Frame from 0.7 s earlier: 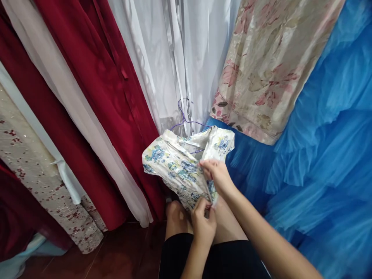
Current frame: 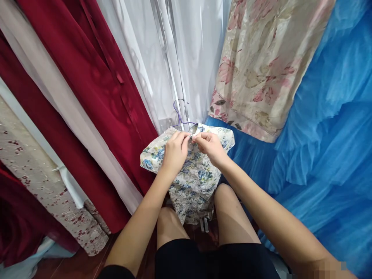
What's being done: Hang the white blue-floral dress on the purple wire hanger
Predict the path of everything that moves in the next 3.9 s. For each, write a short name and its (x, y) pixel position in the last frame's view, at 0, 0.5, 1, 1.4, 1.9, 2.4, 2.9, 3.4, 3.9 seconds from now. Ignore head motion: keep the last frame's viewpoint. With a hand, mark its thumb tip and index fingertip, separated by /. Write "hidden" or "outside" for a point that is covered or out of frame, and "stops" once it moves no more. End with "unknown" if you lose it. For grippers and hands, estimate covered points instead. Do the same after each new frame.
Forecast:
white blue-floral dress: (192, 170) (195, 156) (214, 179) (228, 215) (213, 178) (199, 173) (188, 165) (191, 172) hidden
left hand: (189, 137)/(194, 137) (154, 156)/(153, 157) (201, 165)/(204, 167) (224, 198)/(227, 199) (187, 183)/(179, 190) (161, 175)/(157, 184) (147, 139)/(147, 135) (155, 132)/(158, 131) unknown
right hand: (192, 138)/(195, 144) (198, 161)/(200, 166) (229, 182)/(228, 192) (222, 191)/(217, 190) (241, 131)/(244, 132) (208, 130)/(209, 131) (210, 131)/(210, 133) (212, 119)/(223, 126) (196, 164)/(185, 145)

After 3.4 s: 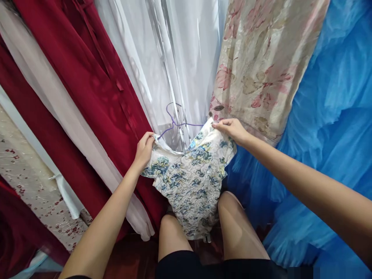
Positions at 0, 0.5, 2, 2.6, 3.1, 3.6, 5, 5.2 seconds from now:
white blue-floral dress: (191, 180) hidden (189, 182) (198, 173) (193, 174) (192, 173) (218, 216) (215, 221)
purple wire hanger: (177, 129) hidden (191, 131) stops
right hand: (211, 125)/(222, 132) (195, 172)/(184, 152) (197, 196)/(200, 206) (209, 189)/(208, 197) (196, 140)/(195, 146) (198, 162)/(199, 169) (219, 188)/(216, 208) (222, 213)/(222, 214)

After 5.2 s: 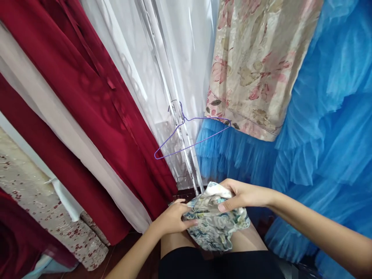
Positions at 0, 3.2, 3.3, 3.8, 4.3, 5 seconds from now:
white blue-floral dress: (214, 219) (210, 207) (205, 202) (192, 190) (185, 183) (183, 180)
purple wire hanger: (187, 132) hidden hidden hidden (178, 135) (178, 135)
right hand: (221, 212)/(221, 212) (243, 233)/(222, 188) (242, 244)/(223, 191) unknown

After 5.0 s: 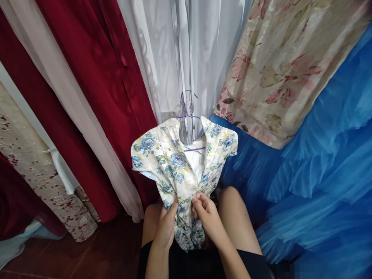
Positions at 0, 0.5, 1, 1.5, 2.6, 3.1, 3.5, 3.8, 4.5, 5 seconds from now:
white blue-floral dress: (183, 172) (183, 165) (183, 168) (186, 171) (186, 161) (204, 186) (204, 210) (219, 206) (198, 169) (187, 166)
left hand: (179, 196)/(177, 191) (196, 204)/(195, 198) (194, 205)/(196, 206) (197, 214)/(197, 217) (135, 139)/(136, 140) (186, 162)/(188, 164) (215, 187)/(217, 173) unknown
right hand: (192, 197)/(193, 204) (197, 200)/(199, 208) (198, 202)/(200, 213) (196, 116)/(197, 121) (188, 155)/(196, 161) (219, 199)/(221, 197) (213, 183)/(208, 184) (234, 173)/(229, 173) (209, 130)/(208, 128) (209, 129)/(208, 128)

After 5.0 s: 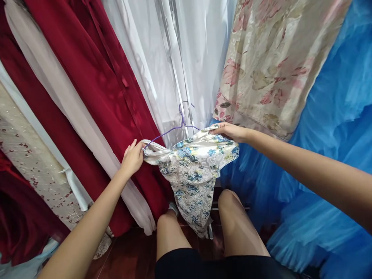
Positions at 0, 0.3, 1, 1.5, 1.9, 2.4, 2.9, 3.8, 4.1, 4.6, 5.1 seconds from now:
white blue-floral dress: (193, 172) (188, 172) (187, 175) (192, 175) (180, 203) (167, 233) (200, 183) (196, 181) (195, 181) (200, 171) (199, 170)
purple wire hanger: (184, 131) (184, 131) (184, 131) (182, 120) (142, 160) (171, 172) (211, 126) (193, 135) stops
left hand: (142, 150)/(146, 149) (132, 148)/(135, 145) (141, 134)/(147, 132) (153, 129)/(154, 134) (142, 135)/(149, 148) (201, 135)/(209, 143) (165, 160)/(178, 163) (198, 202)/(193, 195) (204, 209)/(198, 198) (195, 206)/(192, 201) (215, 206)/(215, 209)
right hand: (209, 135)/(209, 134) (207, 136)/(210, 135) (208, 136)/(208, 135) (221, 124)/(224, 125) (193, 198)/(181, 179) (205, 181)/(202, 159) (236, 150)/(240, 138) (206, 196)/(208, 196) (209, 194)/(214, 206) (207, 201)/(208, 215) (210, 171)/(210, 180)

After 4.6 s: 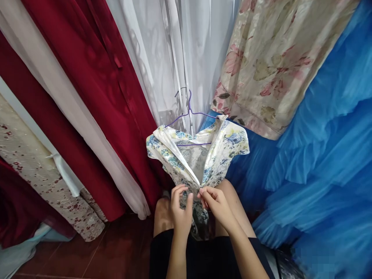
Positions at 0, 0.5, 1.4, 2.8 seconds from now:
white blue-floral dress: (195, 161) (194, 160) (192, 157) (200, 201)
left hand: (189, 194)/(186, 189) (208, 194)/(208, 196) (162, 112)/(165, 115) (179, 194)/(172, 192)
right hand: (200, 189)/(201, 201) (205, 160)/(204, 169) (194, 148)/(197, 156) (218, 188)/(214, 179)

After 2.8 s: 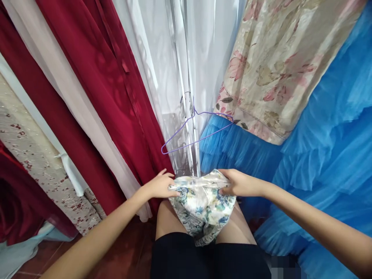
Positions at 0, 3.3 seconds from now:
white blue-floral dress: (202, 205) (187, 175)
right hand: (221, 192)/(216, 183) (207, 190)/(207, 195)

